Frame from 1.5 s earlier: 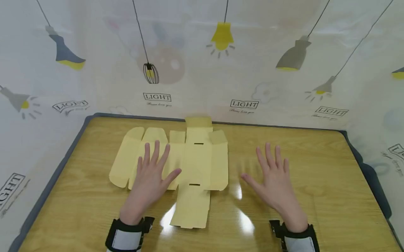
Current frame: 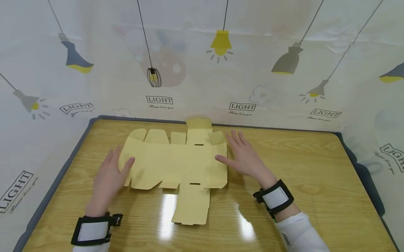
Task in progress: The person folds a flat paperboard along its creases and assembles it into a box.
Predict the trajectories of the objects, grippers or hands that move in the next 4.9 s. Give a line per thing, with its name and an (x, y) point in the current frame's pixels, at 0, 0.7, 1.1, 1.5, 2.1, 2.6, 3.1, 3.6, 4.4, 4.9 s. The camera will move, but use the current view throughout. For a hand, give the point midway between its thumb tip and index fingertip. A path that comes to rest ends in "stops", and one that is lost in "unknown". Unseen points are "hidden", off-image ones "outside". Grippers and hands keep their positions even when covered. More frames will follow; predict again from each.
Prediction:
yellow paperboard box blank: (178, 164) (178, 164) (181, 166) (196, 166) (205, 168) (208, 172) (209, 171) (209, 173) (217, 174) (219, 172)
left hand: (131, 151) (126, 160) (130, 157) (144, 150) (161, 153) (174, 155) (179, 158) (173, 184) (175, 174) (173, 173)
right hand: (222, 144) (218, 134) (225, 139) (244, 150) (256, 163) (254, 180) (255, 184) (254, 158) (267, 176) (268, 168)

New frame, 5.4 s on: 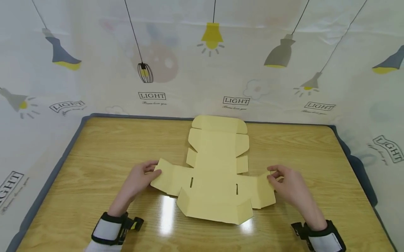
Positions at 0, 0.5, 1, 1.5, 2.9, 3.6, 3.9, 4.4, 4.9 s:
left hand: (163, 165) (168, 153) (165, 161) (180, 189) (167, 163) (169, 169) (172, 148) (169, 151) (174, 169)
right hand: (264, 171) (261, 186) (264, 153) (253, 131) (273, 161) (266, 154) (274, 173) (269, 168) (262, 169)

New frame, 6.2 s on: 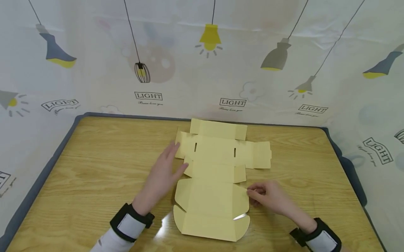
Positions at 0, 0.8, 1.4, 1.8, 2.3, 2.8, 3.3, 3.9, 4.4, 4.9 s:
left hand: (185, 153) (210, 203) stops
right hand: (245, 188) (238, 131) (225, 127) (228, 127) (230, 129) (232, 134) (233, 150) (232, 150) (231, 152) (229, 155)

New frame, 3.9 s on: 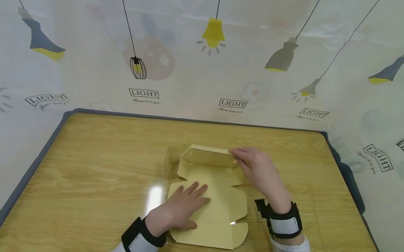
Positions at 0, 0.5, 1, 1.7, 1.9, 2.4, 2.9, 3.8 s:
left hand: (204, 210) (204, 209) (204, 210) (204, 206) (204, 194) (192, 161) (189, 161) (188, 164)
right hand: (232, 154) (231, 156) (228, 159) (227, 162) stops

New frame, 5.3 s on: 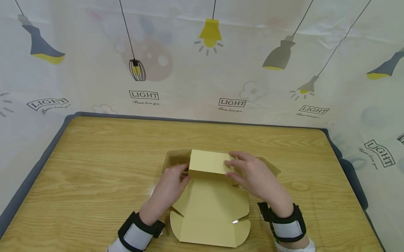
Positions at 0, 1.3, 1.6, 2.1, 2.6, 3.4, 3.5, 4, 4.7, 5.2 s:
left hand: (192, 170) (183, 156) (179, 155) (180, 163) (180, 167) (178, 168) (178, 167) (177, 167) (184, 170) (186, 166)

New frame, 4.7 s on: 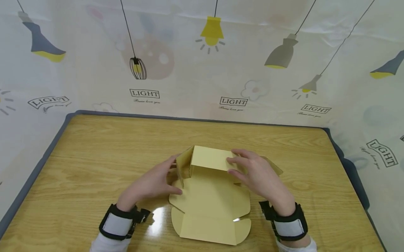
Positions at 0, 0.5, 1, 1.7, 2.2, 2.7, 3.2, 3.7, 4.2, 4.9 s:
yellow paperboard box blank: (213, 178) (213, 178) (213, 178) (210, 180) (210, 182) (208, 184) stops
left hand: (185, 169) (187, 165) (193, 161) (192, 160) (192, 160) (190, 163) stops
right hand: (228, 164) (228, 164) (227, 163) (224, 165) (223, 166) (221, 168) stops

